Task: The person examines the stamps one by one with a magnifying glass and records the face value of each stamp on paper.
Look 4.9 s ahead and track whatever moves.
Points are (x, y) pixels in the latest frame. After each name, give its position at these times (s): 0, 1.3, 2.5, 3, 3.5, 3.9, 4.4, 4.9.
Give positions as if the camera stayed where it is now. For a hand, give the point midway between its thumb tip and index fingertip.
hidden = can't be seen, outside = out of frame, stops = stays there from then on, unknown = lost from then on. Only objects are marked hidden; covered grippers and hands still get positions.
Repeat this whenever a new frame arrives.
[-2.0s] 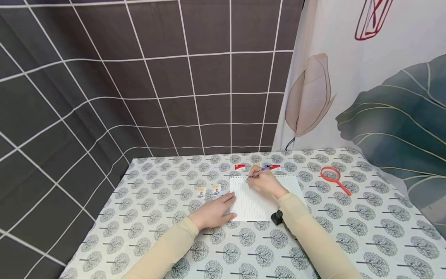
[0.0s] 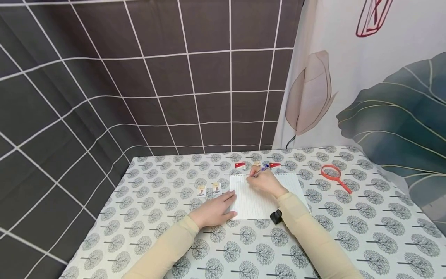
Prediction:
blue ballpoint pen: (259, 171) (260, 170) (260, 170) (261, 170) (263, 169) (264, 169) (269, 169) (275, 170)
right hand: (252, 181) (254, 179) (254, 179) (255, 178) (257, 177) (258, 177) (260, 175) (268, 172)

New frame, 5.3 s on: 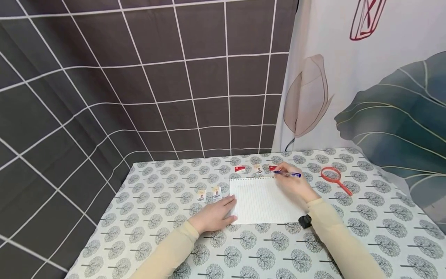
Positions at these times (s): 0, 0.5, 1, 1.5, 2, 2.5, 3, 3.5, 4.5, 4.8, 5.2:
blue ballpoint pen: (287, 174) (304, 176) (317, 177) (321, 179) (323, 180) (319, 186) (313, 194) (311, 197) stops
right hand: (279, 175) (294, 174) (306, 173) (310, 175) (312, 177) (313, 179) (314, 182) (313, 186) stops

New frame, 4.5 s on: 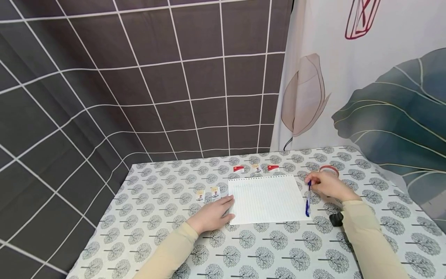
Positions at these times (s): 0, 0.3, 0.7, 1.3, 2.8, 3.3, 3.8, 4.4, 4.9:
red magnifying glass: (333, 173) (333, 173) (333, 173) (333, 173) (334, 177) hidden hidden (334, 167) (329, 164)
right hand: (312, 187) (312, 187) (312, 188) (313, 181) (348, 190) unknown

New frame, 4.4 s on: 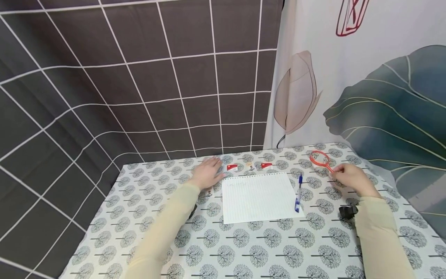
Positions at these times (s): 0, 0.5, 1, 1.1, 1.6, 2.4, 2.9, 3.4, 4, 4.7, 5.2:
red magnifying glass: (326, 164) (321, 162) (316, 161) (313, 160) (293, 159) (253, 154) (242, 162) (238, 168) (237, 172) stops
right hand: (338, 175) (334, 174) (327, 172) (325, 171) (304, 169) (264, 163) (255, 169) (251, 174) (248, 177) stops

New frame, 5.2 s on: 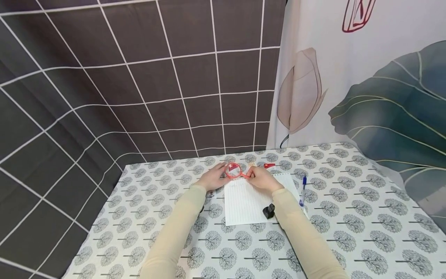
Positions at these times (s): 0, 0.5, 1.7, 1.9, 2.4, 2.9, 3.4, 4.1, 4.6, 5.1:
red magnifying glass: (239, 174) (239, 174) (286, 156) (299, 155) (323, 162) (327, 172) (328, 176) stops
right hand: (250, 179) (250, 180) (297, 164) (310, 165) (336, 172) (343, 183) (343, 186) (342, 188) (345, 189) (346, 191)

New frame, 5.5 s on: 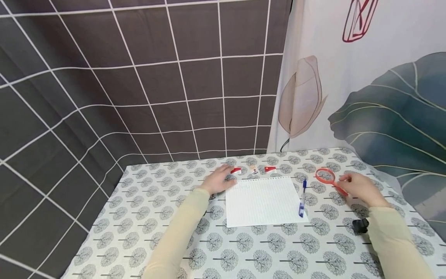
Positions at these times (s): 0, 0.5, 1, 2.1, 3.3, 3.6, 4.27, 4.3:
blue ballpoint pen: (303, 198) (303, 198) (303, 199) (295, 195) (295, 192) (295, 190) (295, 180) (295, 180)
left hand: (238, 174) (239, 178) (242, 184) (247, 192) stops
right hand: (343, 184) (321, 181) (310, 186) (306, 187) (308, 189) (308, 189) (307, 180) (306, 179)

